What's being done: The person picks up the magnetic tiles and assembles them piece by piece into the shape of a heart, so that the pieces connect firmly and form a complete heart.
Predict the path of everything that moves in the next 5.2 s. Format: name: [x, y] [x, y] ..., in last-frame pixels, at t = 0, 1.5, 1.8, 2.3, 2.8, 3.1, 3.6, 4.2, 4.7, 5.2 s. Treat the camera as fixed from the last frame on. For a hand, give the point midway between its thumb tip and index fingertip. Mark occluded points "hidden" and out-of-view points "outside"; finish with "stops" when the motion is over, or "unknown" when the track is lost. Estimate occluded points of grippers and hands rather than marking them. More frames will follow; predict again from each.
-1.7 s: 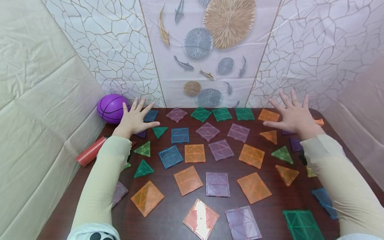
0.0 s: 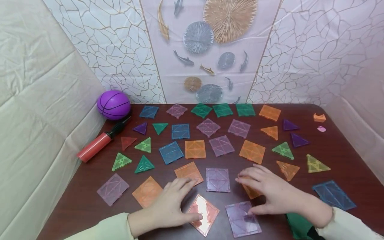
orange square magnetic tile: [202, 215] [204, 217] [201, 216] [200, 215] [199, 213] [198, 208] [198, 208] [198, 208] [198, 208] [200, 202]
purple square magnetic tile: [243, 219] [230, 215] [228, 215] [227, 215] [226, 213] [224, 207] [224, 207] [224, 207] [224, 207] [225, 201]
orange square magnetic tile: [189, 175] [189, 175] [189, 175] [189, 175] [189, 175] [189, 175] [189, 175] [189, 176] [196, 181] [198, 176]
left hand: [204, 194] [207, 217] [205, 215] [202, 214] [201, 212] [199, 208] [201, 200] [194, 182] [198, 185] [200, 181]
right hand: [244, 195] [231, 213] [228, 213] [225, 185] [221, 178] [223, 179] [224, 183] [224, 184] [225, 184] [226, 179]

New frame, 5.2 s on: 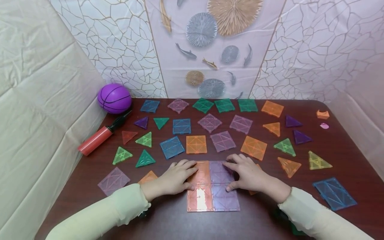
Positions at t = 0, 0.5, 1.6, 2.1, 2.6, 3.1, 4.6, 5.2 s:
purple square magnetic tile: [223, 141] [223, 141] [222, 142] [222, 143] [223, 144] [221, 148] [224, 153] [225, 153]
right hand: [227, 175] [228, 172] [226, 139] [224, 141] [225, 142] [225, 147] [228, 155] [229, 155]

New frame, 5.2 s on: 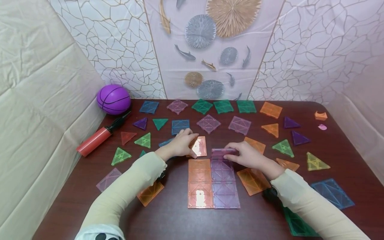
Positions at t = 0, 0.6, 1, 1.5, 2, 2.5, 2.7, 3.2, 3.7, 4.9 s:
purple square magnetic tile: [239, 125] [239, 125] [239, 125] [239, 125] [239, 125] [239, 125] [239, 125] [239, 125] [238, 125] [237, 140]
left hand: [202, 144] [202, 142] [202, 145] [203, 149] [205, 153] [205, 152] [203, 152] stops
right hand: [227, 156] [227, 156] [227, 155] [227, 155] [227, 154] [232, 147] [238, 138] [243, 122] [244, 124] [245, 135]

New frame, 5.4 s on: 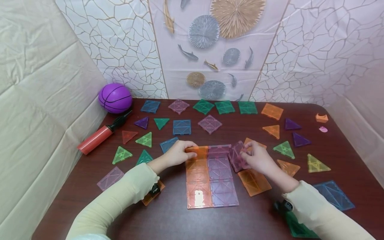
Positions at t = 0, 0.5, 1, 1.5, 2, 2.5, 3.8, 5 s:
purple square magnetic tile: [210, 124] [210, 124] [210, 124] [210, 124] [210, 124] [209, 124] [213, 124] [257, 163]
right hand: [245, 150] [243, 155] [237, 158] [235, 154] [229, 126] [220, 119] [220, 123] [267, 161]

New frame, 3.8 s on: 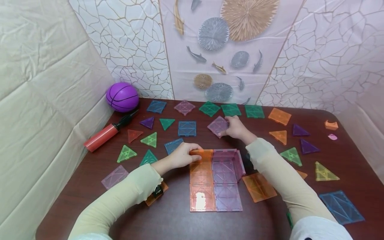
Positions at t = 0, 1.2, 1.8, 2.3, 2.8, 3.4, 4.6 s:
purple square magnetic tile: [218, 127] [264, 169] [254, 193] [251, 193] [249, 192] [247, 191] [247, 194]
right hand: [225, 125] [274, 166] [264, 190] [261, 187] [256, 186] [246, 184] [246, 168]

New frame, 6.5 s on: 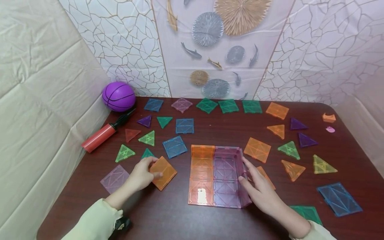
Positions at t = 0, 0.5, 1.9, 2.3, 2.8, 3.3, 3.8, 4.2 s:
orange square magnetic tile: [201, 191] [201, 191] [201, 191] [201, 191] [202, 189] [205, 167] [207, 150] [208, 148]
purple square magnetic tile: [227, 193] [227, 193] [227, 193] [227, 193] [228, 192] [228, 170] [228, 152] [229, 150]
purple square magnetic tile: [226, 169] [226, 169] [226, 169] [226, 169] [227, 168] [228, 150] [229, 135] [229, 134]
orange square magnetic tile: [202, 167] [202, 167] [202, 167] [202, 167] [204, 165] [207, 148] [209, 134] [209, 132]
purple square magnetic tile: [226, 152] [226, 152] [226, 152] [226, 152] [229, 151] [230, 134] [231, 120] [230, 119]
orange square magnetic tile: [203, 151] [203, 151] [203, 151] [203, 151] [205, 149] [208, 133] [210, 119] [210, 118]
purple square magnetic tile: [241, 163] [241, 163] [241, 163] [241, 163] [242, 163] [242, 144] [242, 129] [241, 127]
purple square magnetic tile: [244, 191] [244, 191] [244, 191] [244, 191] [245, 190] [243, 167] [243, 148] [242, 145]
orange square magnetic tile: [162, 173] [176, 162] [190, 161] [190, 163] [191, 159] [196, 140] [199, 125] [199, 122]
left hand: [165, 167] [178, 155] [197, 156] [198, 158] [199, 153] [202, 134] [205, 120] [207, 117]
right hand: [242, 165] [243, 165] [243, 166] [244, 168] [244, 164] [245, 144] [245, 127] [244, 125]

